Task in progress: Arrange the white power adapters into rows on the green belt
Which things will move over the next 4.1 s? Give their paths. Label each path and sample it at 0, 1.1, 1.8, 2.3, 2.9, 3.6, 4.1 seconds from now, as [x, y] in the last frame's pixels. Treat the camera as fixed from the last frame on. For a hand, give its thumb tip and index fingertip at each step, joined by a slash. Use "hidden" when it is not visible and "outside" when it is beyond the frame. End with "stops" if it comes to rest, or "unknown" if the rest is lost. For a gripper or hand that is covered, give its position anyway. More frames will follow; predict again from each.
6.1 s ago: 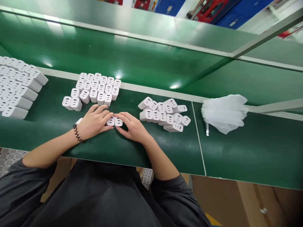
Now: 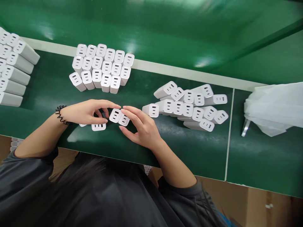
white power adapter: [84, 124] [83, 118] [99, 121] [101, 121] stops
white power adapter: [98, 126] [98, 126] [105, 129] [109, 122] [110, 121] stops
white power adapter: [116, 115] [114, 120] [116, 123] [119, 123] [120, 123] [119, 123] [145, 102]
white power adapter: [124, 119] [124, 124] [126, 126] [128, 126] [128, 125] [128, 126] [132, 125]
left hand: [109, 121]/[120, 109] [82, 129]/[100, 111] [101, 137]/[106, 117] [107, 127]/[109, 115] [107, 128]/[108, 116] [107, 127]/[109, 116] [107, 126]/[108, 113]
right hand: [122, 125]/[120, 110] [119, 130]/[116, 121] [120, 129]/[118, 124] [120, 130]/[121, 122] [119, 130]/[121, 120] [117, 132]/[119, 121] [144, 110]/[149, 94]

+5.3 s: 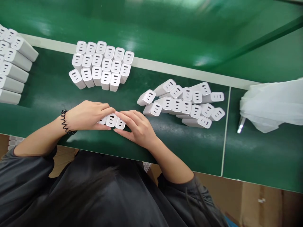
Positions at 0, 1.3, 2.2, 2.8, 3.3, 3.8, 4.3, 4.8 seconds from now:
white power adapter: [102, 120] hidden hidden hidden [75, 106] stops
white power adapter: [111, 120] [112, 124] [84, 109] hidden hidden [85, 100] [85, 100] hidden
white power adapter: [120, 123] [121, 123] [94, 106] [96, 111] stops
white power adapter: [106, 80] [106, 80] [101, 81] [113, 115] [116, 114] [116, 114] [116, 114] [114, 115]
white power adapter: [115, 82] [115, 82] [110, 83] [125, 115] [125, 116] [126, 115] [126, 116] [134, 113]
left hand: [110, 125]/[111, 114] [121, 135]/[122, 114] [95, 114]/[96, 102] [108, 124]/[107, 100] [116, 120]/[116, 108] [116, 121]/[117, 109] [117, 122]/[115, 109] [103, 124]/[111, 103]
right hand: [115, 129]/[113, 113] [132, 123]/[124, 111] [109, 98]/[103, 81] [122, 120]/[117, 102] [125, 121]/[118, 103] [123, 122]/[119, 102] [119, 122]/[118, 103] [124, 122]/[118, 111]

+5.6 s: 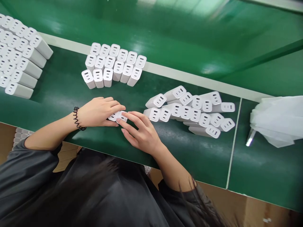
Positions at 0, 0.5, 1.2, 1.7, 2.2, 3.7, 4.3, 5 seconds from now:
white power adapter: hidden [105, 114] [105, 115] [107, 120] [97, 122] stops
white power adapter: [113, 116] [114, 114] [115, 116] [115, 119] [107, 124] stops
white power adapter: [122, 117] [123, 119] [124, 119] [124, 121] [115, 127] stops
white power adapter: [88, 78] [88, 78] [88, 78] [88, 78] hidden [104, 93] [109, 102] [108, 107]
white power adapter: [98, 78] [98, 78] [98, 78] [98, 78] hidden [113, 91] [118, 104] [116, 108]
white power adapter: [108, 77] [108, 77] [108, 77] [108, 77] [108, 77] [124, 100] [127, 104] [126, 109]
left hand: [118, 123]/[122, 110] [105, 125]/[116, 105] [110, 124]/[119, 108] [115, 130]/[121, 112] [107, 97]/[106, 80] [110, 104]/[114, 81] [112, 109]/[119, 97] [112, 113]/[118, 102]
right hand: [125, 128]/[117, 120] [126, 126]/[122, 113] [126, 126]/[121, 115] [126, 128]/[121, 115] [118, 134]/[114, 121] [122, 125]/[120, 106] [124, 126]/[123, 108] [126, 126]/[130, 105]

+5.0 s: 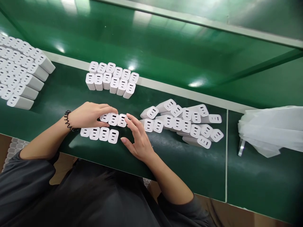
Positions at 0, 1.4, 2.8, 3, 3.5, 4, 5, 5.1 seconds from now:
white power adapter: [122, 120] [121, 125] stops
left hand: [108, 124]/[114, 113] [107, 126]/[113, 117] [108, 127]/[113, 113] [109, 130]/[114, 112] [109, 130]/[115, 113] [111, 117]/[113, 107] stops
right hand: [121, 137]/[124, 118] [129, 133]/[125, 118] [129, 133]/[120, 124] [129, 134]/[119, 125] [128, 134]/[117, 130] [128, 135]/[117, 131] [126, 136]/[114, 134] [126, 137]/[114, 134]

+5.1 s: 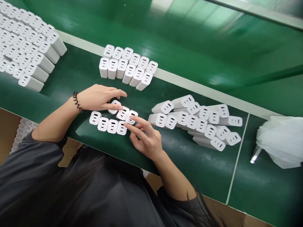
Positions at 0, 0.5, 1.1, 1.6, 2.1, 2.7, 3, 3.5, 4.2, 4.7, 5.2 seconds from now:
white power adapter: [95, 118] [95, 118] [95, 118] [95, 118] [95, 118] [95, 118] [95, 118] [95, 118] [61, 113] [65, 116] [60, 112]
white power adapter: [103, 124] [103, 124] [103, 124] [103, 124] [103, 124] [103, 124] [103, 124] [103, 124] [73, 123] [73, 130] [68, 117]
white power adapter: [112, 126] [112, 126] [112, 126] [112, 126] [112, 126] [112, 128] [101, 123] [108, 124] [84, 127] [85, 135] [78, 121]
white power adapter: [122, 128] [129, 130] [151, 119] [151, 117] [151, 117] [151, 117] [151, 117] [151, 117] [151, 117] [151, 117] hidden
white power adapter: [115, 107] [114, 106] [114, 106] [116, 107] [119, 114] [116, 117] [114, 118] [112, 120] [108, 123] stops
white power adapter: [123, 113] [123, 113] [123, 113] [124, 113] [128, 118] hidden hidden hidden [117, 126] stops
white power adapter: [132, 117] [132, 117] [132, 117] [132, 117] [136, 122] hidden hidden hidden [125, 128] stops
left hand: [123, 107]/[123, 97] [122, 106]/[123, 96] [121, 108]/[122, 96] [120, 111]/[126, 105] [116, 126]/[129, 112] [120, 132]/[123, 102] [111, 128]/[115, 103] [105, 133]/[104, 109] [47, 112]/[77, 96] [55, 107]/[82, 102] [58, 119]/[48, 112]
right hand: [136, 129]/[124, 125] [142, 132]/[130, 133] [165, 121]/[151, 119] [137, 126]/[132, 119] [134, 128]/[130, 123] [119, 130]/[113, 117] [119, 132]/[111, 122] [113, 137]/[109, 122] [119, 140]/[119, 123] [84, 130]/[64, 123] [77, 117]/[65, 113]

